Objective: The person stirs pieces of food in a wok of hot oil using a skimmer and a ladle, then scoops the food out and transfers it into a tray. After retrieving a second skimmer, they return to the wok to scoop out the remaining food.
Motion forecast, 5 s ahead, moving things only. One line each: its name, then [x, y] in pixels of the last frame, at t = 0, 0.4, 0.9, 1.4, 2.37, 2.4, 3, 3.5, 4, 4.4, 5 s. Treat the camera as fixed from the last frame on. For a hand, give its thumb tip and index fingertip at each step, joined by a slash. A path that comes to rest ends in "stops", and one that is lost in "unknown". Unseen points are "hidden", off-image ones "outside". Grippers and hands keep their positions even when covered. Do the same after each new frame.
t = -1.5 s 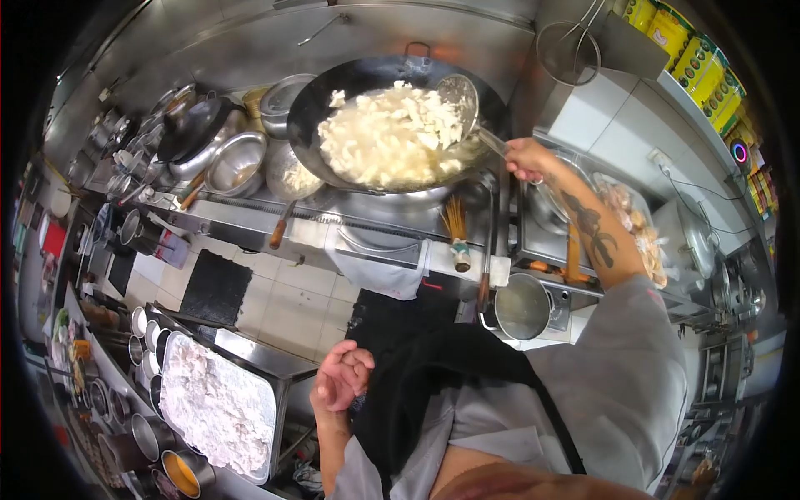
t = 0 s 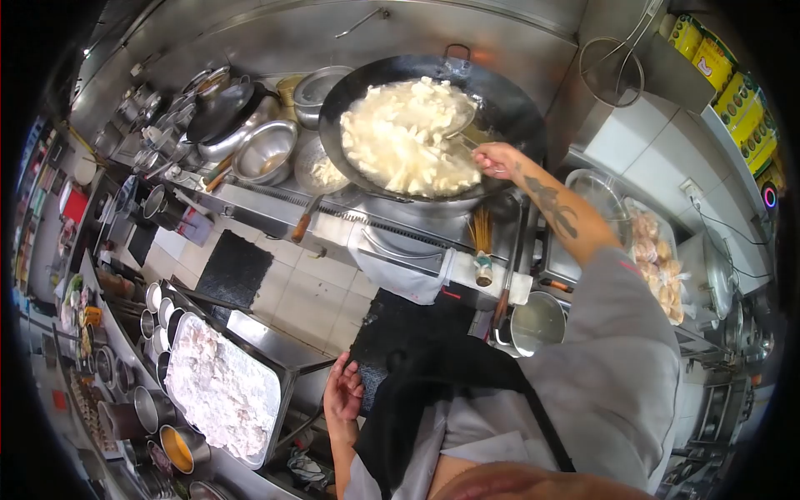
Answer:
fine mesh skimmer with metal handle: [455, 119] [478, 112] [504, 106] [463, 117] [321, 150] [320, 151] [338, 54] [382, 74] [415, 64] [472, 75] [405, 88]
left hand: [337, 367]/[346, 356] [348, 345]/[357, 334] [355, 344]/[362, 333] [347, 348]/[354, 337] [307, 383]/[305, 369] [307, 383]/[305, 370] [309, 376]/[306, 358] [327, 374]/[321, 357] [339, 374]/[332, 351] [347, 371]/[339, 347] [347, 383]/[335, 361]
right hand: [474, 152]/[479, 155] [528, 166]/[528, 163] [547, 177]/[549, 174] [509, 174]/[514, 180] [334, 209]/[336, 203] [333, 211]/[336, 203] [387, 114]/[386, 106] [419, 110]/[421, 109] [464, 96]/[464, 95] [516, 107]/[519, 114] [454, 115]/[458, 123]

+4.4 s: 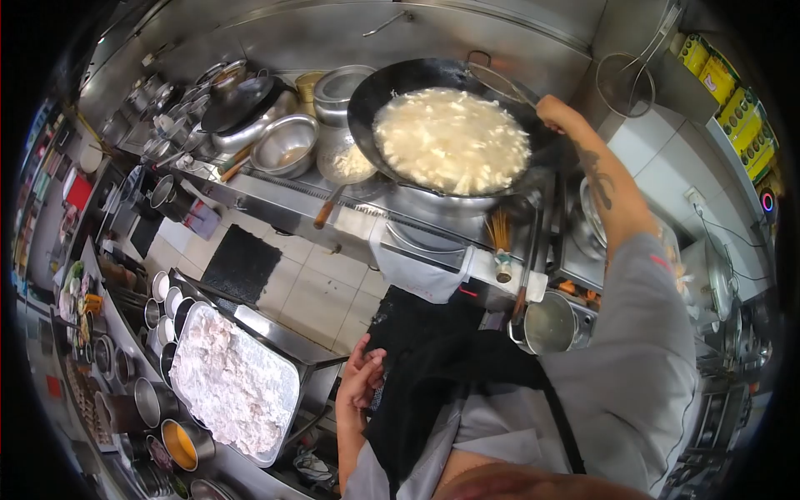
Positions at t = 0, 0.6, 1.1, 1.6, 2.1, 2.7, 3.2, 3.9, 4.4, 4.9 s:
fine mesh skimmer with metal handle: [495, 81] [431, 89] [419, 120] [441, 89] [432, 102] [467, 91] [579, 140] [612, 211] stops
left hand: [379, 360]/[368, 337] [378, 373]/[363, 351] [386, 366]/[373, 342] [393, 351]/[382, 323] [396, 347]/[387, 320] [394, 342]/[383, 323] [393, 324]/[385, 313] [384, 290]/[379, 282] [337, 214]/[328, 217] [364, 200]/[363, 205]
right hand: [541, 112]/[543, 119] [483, 117]/[486, 124] [492, 139]/[487, 142] [555, 146]/[541, 139] [510, 150]/[503, 149] [557, 175]/[547, 167] [587, 236]/[581, 230] [579, 303]/[567, 296] [526, 341]/[525, 338] [532, 364]/[532, 362]

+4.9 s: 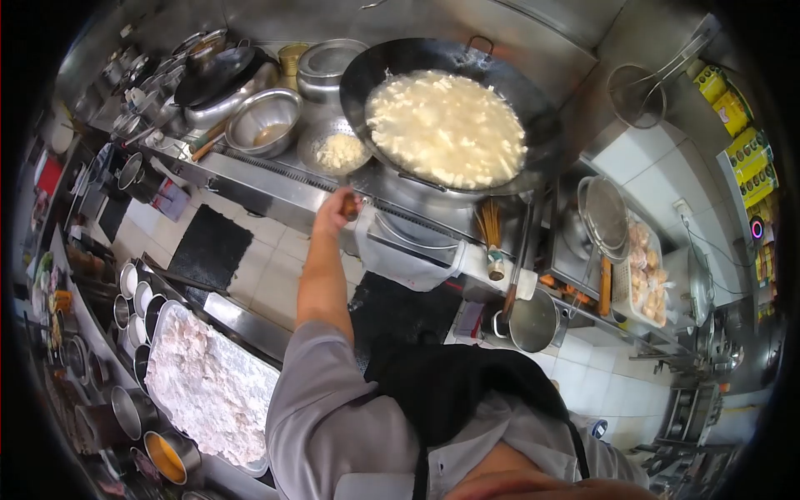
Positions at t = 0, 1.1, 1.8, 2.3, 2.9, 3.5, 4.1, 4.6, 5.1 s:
perforated steel ladle with wooden handle: [336, 147] [308, 86] [661, 272] [667, 381] [675, 391] [683, 387] [690, 395] [701, 398] [701, 412]
left hand: [353, 187]/[352, 193] [279, 177]/[271, 186] [646, 341]/[637, 328] [659, 394]/[653, 393] [671, 391]/[669, 393] [683, 387]/[679, 390] [692, 392]/[690, 392] [703, 398]/[702, 398] [700, 412]/[700, 412]
right hand: [520, 362]/[520, 360] [504, 396]/[501, 395] [535, 431]/[534, 431] [588, 453]/[586, 454] [538, 483]/[534, 485] [629, 466]/[626, 468] [590, 467]/[588, 468] [647, 459]/[644, 460] [630, 463]/[628, 464]

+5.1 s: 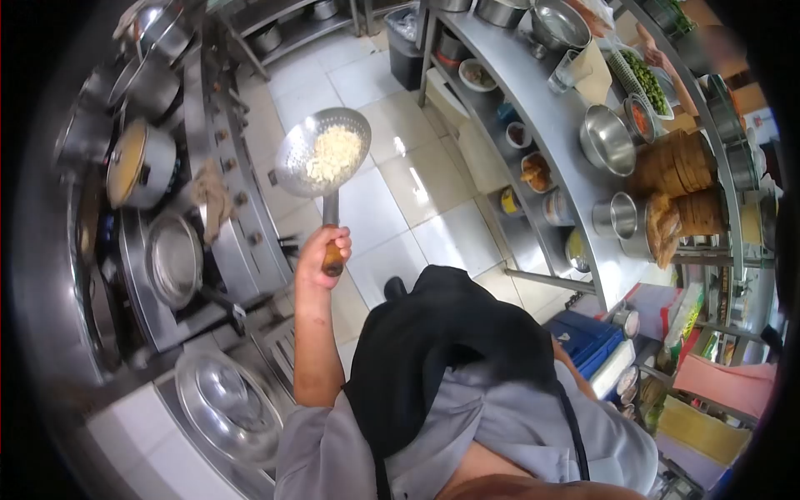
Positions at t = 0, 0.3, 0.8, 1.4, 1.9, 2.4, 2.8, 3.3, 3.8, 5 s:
perforated steel ladle with wooden handle: [322, 151] [349, 80] outside outside outside outside [370, 6] [413, 93] [451, 163] [536, 474]
left hand: [338, 230]/[338, 230] [343, 130]/[344, 130] [347, 1]/[346, 3] [395, 1]/[392, 2] [399, 3]/outside [394, 3]/[392, 3] [352, 7]/[349, 11] [368, 75]/[369, 70] [424, 139]/[424, 132] [510, 445]/[516, 443]
right hand: [534, 342]/[535, 338] [517, 305]/[518, 308] [504, 160]/[502, 168] [429, 146]/[434, 154] [404, 151]/[410, 160] [405, 144]/[403, 159] [353, 199]/[355, 207] [337, 262]/[340, 269] [354, 336]/[355, 339] [396, 451]/[395, 449]

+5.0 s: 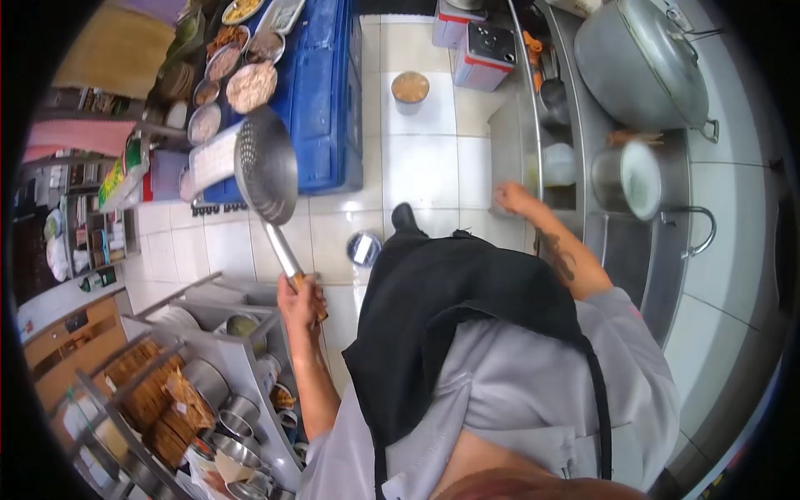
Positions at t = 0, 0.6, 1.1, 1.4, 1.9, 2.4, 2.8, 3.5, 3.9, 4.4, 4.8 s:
perforated steel ladle with wooden handle: [266, 165] outside outside outside outside outside hidden hidden outside stops
left hand: [312, 280]/[304, 272] [353, 15]/[363, 16] outside outside outside outside outside unknown
right hand: [495, 199]/[496, 193] [506, 135]/[509, 140] [476, 22]/[478, 24] [499, 78]/[493, 72] outside outside outside outside outside outside outside

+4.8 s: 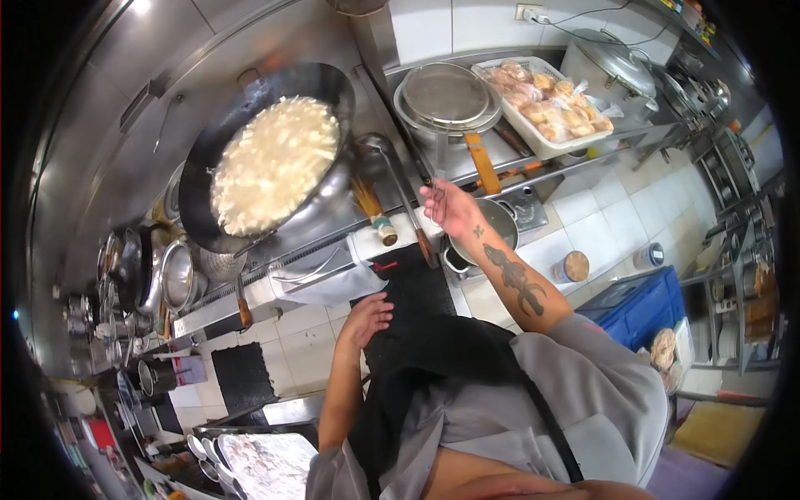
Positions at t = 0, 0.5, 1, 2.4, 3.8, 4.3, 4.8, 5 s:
fine mesh skimmer with metal handle: [445, 94] [436, 72] [501, 56] [297, 77] [309, 88] [326, 78] [326, 92] [332, 80]
wire spider strainer with flat wooden handle: [451, 101] [451, 101] [430, 90] [168, 240] [171, 239] [177, 222] [174, 233] [171, 234]
left hand: [379, 301]/[385, 296] [484, 179]/[502, 180] [462, 184]/[461, 186] [229, 342]/[218, 326] [222, 344]/[213, 325] [219, 331]/[212, 316] [218, 339]/[210, 324] [218, 343]/[209, 327]
right hand: [441, 179]/[437, 179] [494, 163]/[484, 155] [560, 187]/[544, 176] [338, 102]/[340, 107] [353, 103]/[353, 107] [360, 102]/[363, 105] stops

